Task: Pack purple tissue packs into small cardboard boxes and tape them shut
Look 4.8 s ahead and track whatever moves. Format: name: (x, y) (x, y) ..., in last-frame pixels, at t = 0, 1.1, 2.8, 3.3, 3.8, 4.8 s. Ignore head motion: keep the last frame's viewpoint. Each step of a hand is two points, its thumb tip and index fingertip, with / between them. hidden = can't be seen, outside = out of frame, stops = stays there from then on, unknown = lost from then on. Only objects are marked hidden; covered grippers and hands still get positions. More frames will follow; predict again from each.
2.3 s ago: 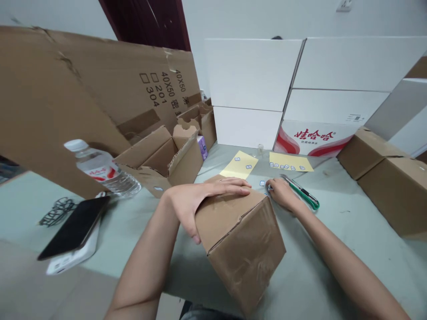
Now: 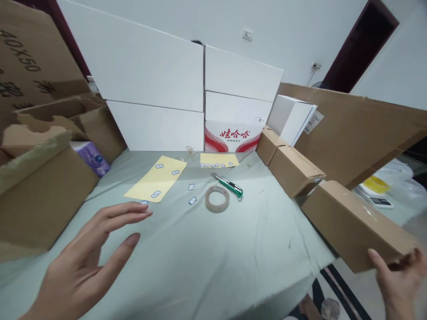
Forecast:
small taped cardboard box: (357, 224) (304, 161) hidden hidden (288, 158) (288, 158)
small cardboard box: (37, 196) (37, 196) hidden hidden (93, 267) (179, 231)
purple tissue pack: hidden hidden outside outside outside (139, 240)
left hand: (135, 236)/(149, 221) (90, 273)/(107, 255) (64, 292)/(34, 274) outside unknown
right hand: (368, 246)/(416, 240) (294, 177)/(318, 164) unknown

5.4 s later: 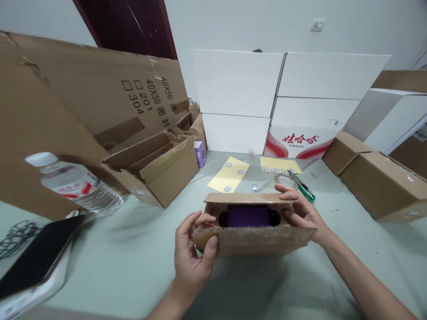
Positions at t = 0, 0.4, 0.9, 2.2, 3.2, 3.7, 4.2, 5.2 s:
small cardboard box: (252, 231) (252, 227) (256, 225) (250, 224) (248, 238) (244, 235) (251, 237) (249, 237)
roll of clear tape: (285, 182) (285, 182) (285, 182) (285, 182) (262, 219) (257, 216) (263, 197) (262, 204)
green utility knife: (303, 188) (303, 188) (303, 188) (303, 183) (293, 192) stops
left hand: (212, 235)/(200, 213) (211, 225)/(210, 211) (211, 226)/(224, 217) (245, 246)/(261, 214) (249, 215)/(240, 222) (238, 218)/(236, 227) (238, 213)/(237, 222) (237, 209)/(233, 222)
right hand: (285, 209)/(280, 199) (284, 209)/(278, 207) (298, 207)/(278, 207) (299, 185)/(296, 180) (277, 226)/(266, 227) (270, 237)/(259, 227) (277, 217)/(270, 180) (273, 214)/(276, 214)

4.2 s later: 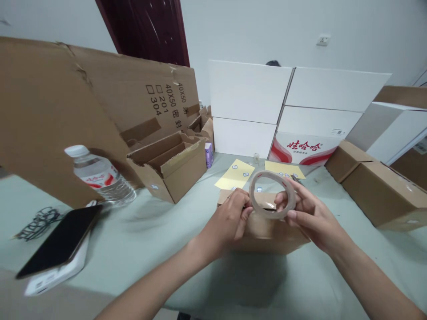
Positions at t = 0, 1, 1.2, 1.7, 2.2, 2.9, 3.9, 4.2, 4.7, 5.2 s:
roll of clear tape: (272, 195) (271, 201) (271, 202) (263, 204) (269, 206) (266, 206) (272, 203) (270, 204) (273, 206) (273, 207)
green utility knife: (297, 181) (297, 181) (297, 181) (297, 181) (297, 181) (297, 181) (303, 187) (305, 183) (283, 179) (265, 183)
left hand: (250, 207)/(249, 214) (248, 204)/(244, 215) (246, 205)/(245, 212) (245, 212)/(247, 204) (245, 210)/(247, 212) (248, 208)/(241, 201) (258, 200)/(262, 196) (258, 202)/(261, 194) (258, 206)/(261, 196) (257, 205)/(260, 196)
right hand: (286, 211)/(279, 180) (281, 210)/(284, 210) (283, 207)/(281, 210) (277, 204)/(264, 199) (285, 205)/(271, 199) (281, 206)/(266, 198) (302, 194)/(305, 191) (304, 188)/(306, 184) (289, 187)/(282, 179) (272, 181)/(261, 185)

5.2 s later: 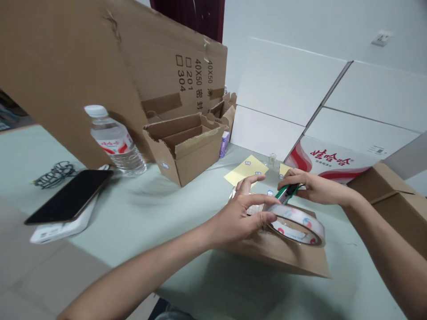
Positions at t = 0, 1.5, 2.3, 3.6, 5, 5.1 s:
small cardboard box: (277, 240) (279, 231) (271, 236) (257, 236) stops
roll of clear tape: (295, 224) (307, 202) (308, 207) stops
green utility knife: (287, 192) (307, 204) (313, 212) stops
left hand: (277, 218)/(280, 207) (279, 259)/(270, 205) (226, 236)/(263, 189) (281, 281)/(282, 227) (285, 285)/(283, 227) (285, 286)/(283, 227)
right hand: (293, 191)/(278, 192) (310, 197)/(310, 196) (320, 244)/(297, 216) (313, 251)/(301, 239) (311, 246)/(305, 231) (311, 245)/(305, 230)

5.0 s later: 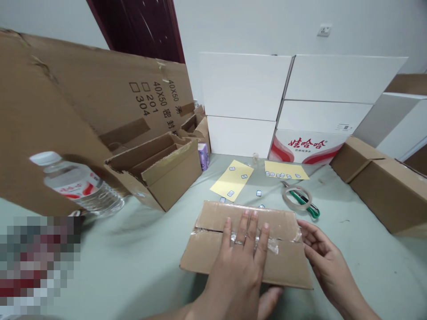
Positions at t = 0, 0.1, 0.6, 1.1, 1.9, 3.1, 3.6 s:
small cardboard box: (247, 244) (247, 244) (246, 243) (247, 243) (231, 233) (262, 261) (259, 265)
small blue-edged label sticker: (262, 206) (262, 206) (262, 206) (274, 205) (292, 202) (297, 287) (259, 262)
left hand: (280, 287)/(268, 226) (280, 288)/(269, 226) (282, 286)/(269, 226) (280, 287)/(269, 226) (262, 267)/(257, 220) (240, 253)/(231, 216) (238, 259)/(226, 222)

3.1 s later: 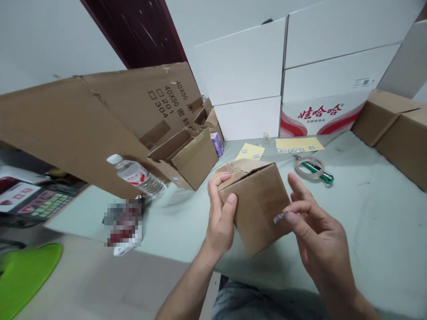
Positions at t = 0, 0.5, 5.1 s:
small open cardboard box: (187, 158) (187, 158) (270, 201)
small blue-edged label sticker: (279, 217) (253, 206) hidden
left hand: (234, 195)/(230, 178) (234, 200)/(228, 182) (225, 202)/(230, 202)
right hand: (281, 216)/(280, 221) (259, 203)/(257, 205) unknown

